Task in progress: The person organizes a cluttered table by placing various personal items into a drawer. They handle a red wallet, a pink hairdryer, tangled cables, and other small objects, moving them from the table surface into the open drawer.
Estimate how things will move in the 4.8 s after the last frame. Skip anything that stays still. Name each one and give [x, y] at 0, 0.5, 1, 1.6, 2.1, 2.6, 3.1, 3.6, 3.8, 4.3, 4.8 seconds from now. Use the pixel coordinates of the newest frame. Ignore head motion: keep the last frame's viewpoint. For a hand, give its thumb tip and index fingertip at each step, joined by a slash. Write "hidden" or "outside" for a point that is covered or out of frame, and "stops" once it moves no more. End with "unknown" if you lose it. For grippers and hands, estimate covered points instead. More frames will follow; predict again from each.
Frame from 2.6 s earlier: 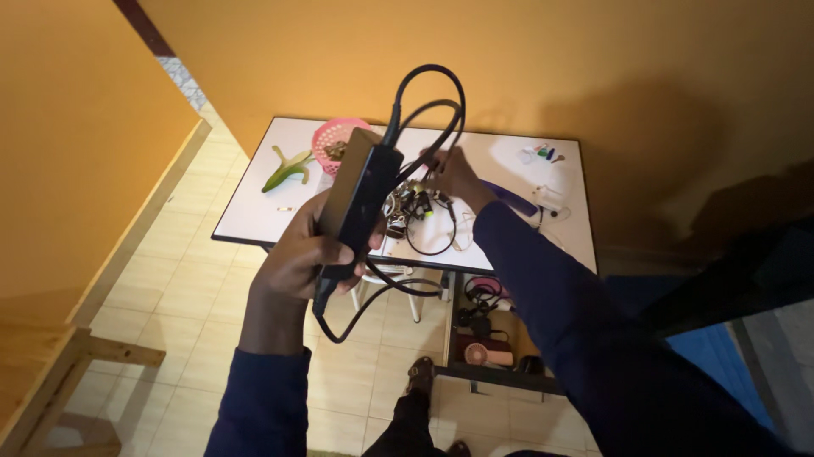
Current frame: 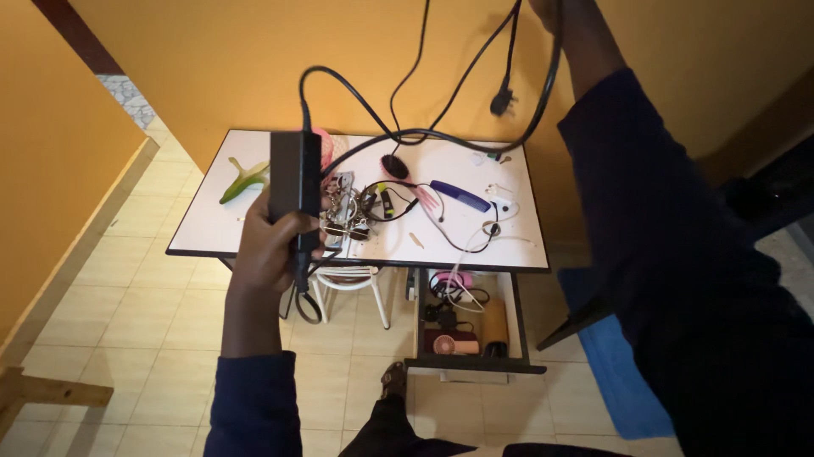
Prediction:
black laptop power adapter with cord: [295, 188] [293, 184] [384, 145] [409, 44] [512, 45] [236, 155] [409, 395] [371, 404] [355, 373] [430, 367] [421, 370]
left hand: [312, 220]/[312, 191] [317, 217]/[314, 187] [398, 180]/[392, 157] [432, 86]/[440, 32] [528, 108]/[551, 20] [268, 242]/[280, 165] outside/[427, 394] outside/[368, 414] outside/[359, 405] outside/[457, 426] [435, 441]/[446, 408]

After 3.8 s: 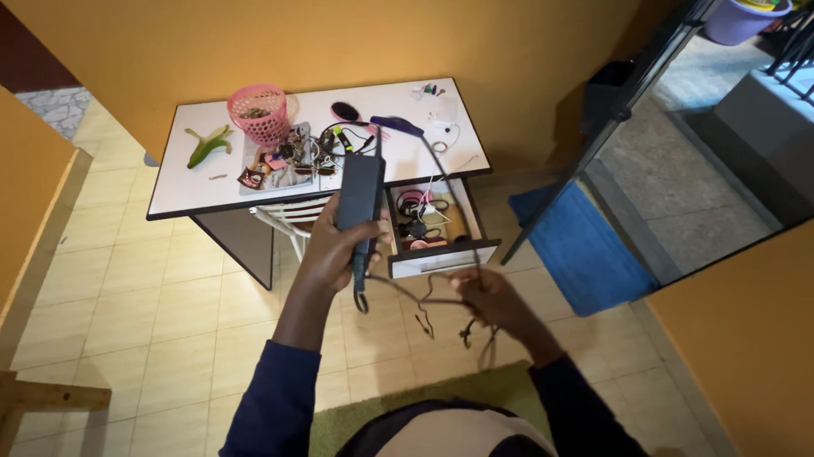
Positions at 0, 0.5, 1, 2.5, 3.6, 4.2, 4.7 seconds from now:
black laptop power adapter with cord: [360, 197] [411, 190] [405, 172] [426, 255] [448, 248] [456, 299] [416, 254]
left hand: [381, 225]/[370, 194] [431, 197]/[436, 180] [424, 178]/[427, 167] [432, 275]/[403, 246] [439, 283]/[439, 242] [447, 314]/[446, 287] [429, 275]/[413, 260]
right hand: [460, 285]/[453, 288] [440, 319]/[438, 343] [456, 337]/[439, 315] [456, 272]/[450, 266] [444, 234]/[444, 233] [459, 266]/[454, 258] [460, 292]/[465, 295]

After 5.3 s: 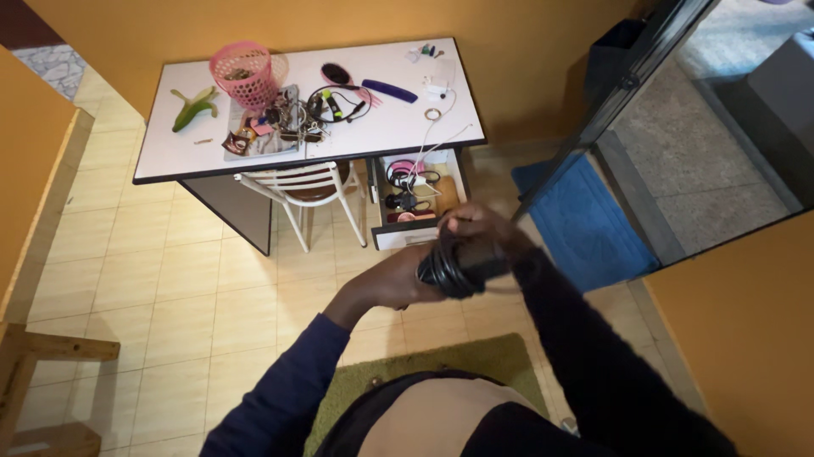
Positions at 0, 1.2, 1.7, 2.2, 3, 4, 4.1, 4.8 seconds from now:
black laptop power adapter with cord: [460, 264] [459, 322] [431, 319] [422, 274] [392, 155] [388, 58] stops
left hand: [445, 299]/[453, 263] [431, 357]/[442, 340] [429, 352]/[441, 334] [430, 295]/[435, 289] [379, 174]/[376, 177] [402, 90]/[395, 87] [400, 95]/[391, 93] [359, 130]/[355, 117]
right hand: [451, 228]/[445, 229] [434, 299]/[427, 292] [449, 323]/[437, 327] [428, 271]/[412, 276] [394, 157]/[392, 160] [386, 59]/[389, 65] [383, 62]/[392, 62] [389, 65]/[397, 59]

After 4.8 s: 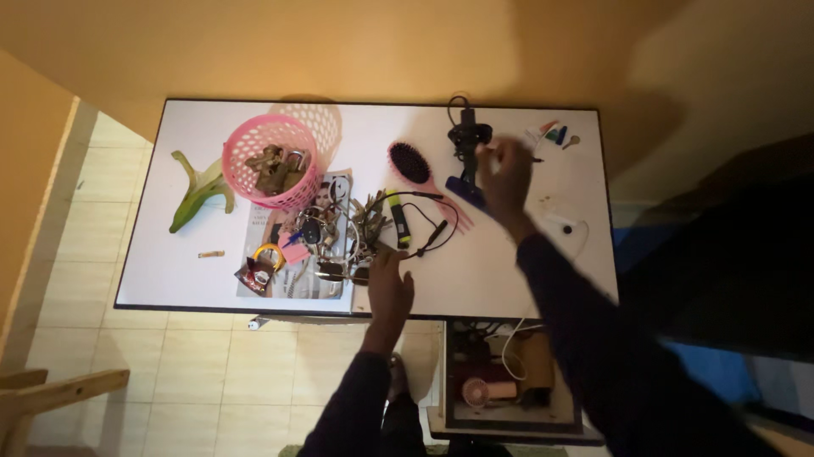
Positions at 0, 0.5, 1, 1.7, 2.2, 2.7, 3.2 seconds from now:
black neckband earphones: [410, 223] [405, 222] [419, 228] [420, 251] [458, 289] stops
white charger with cable: [558, 220] [558, 220] [558, 220] [558, 220] [591, 214] [587, 276] [550, 288]
left hand: [408, 276]/[406, 256] [404, 249]/[407, 244] [406, 261]/[406, 250] [405, 261]/[407, 249] [496, 362]/[489, 346] [535, 291]/[539, 261] [540, 284]/[522, 246]
right hand: [474, 156]/[490, 147] [447, 218]/[450, 212] [524, 277]/[523, 273] [515, 402]/[534, 396] [573, 316]/[565, 330] [657, 257]/[638, 278] [691, 289]/[673, 312]

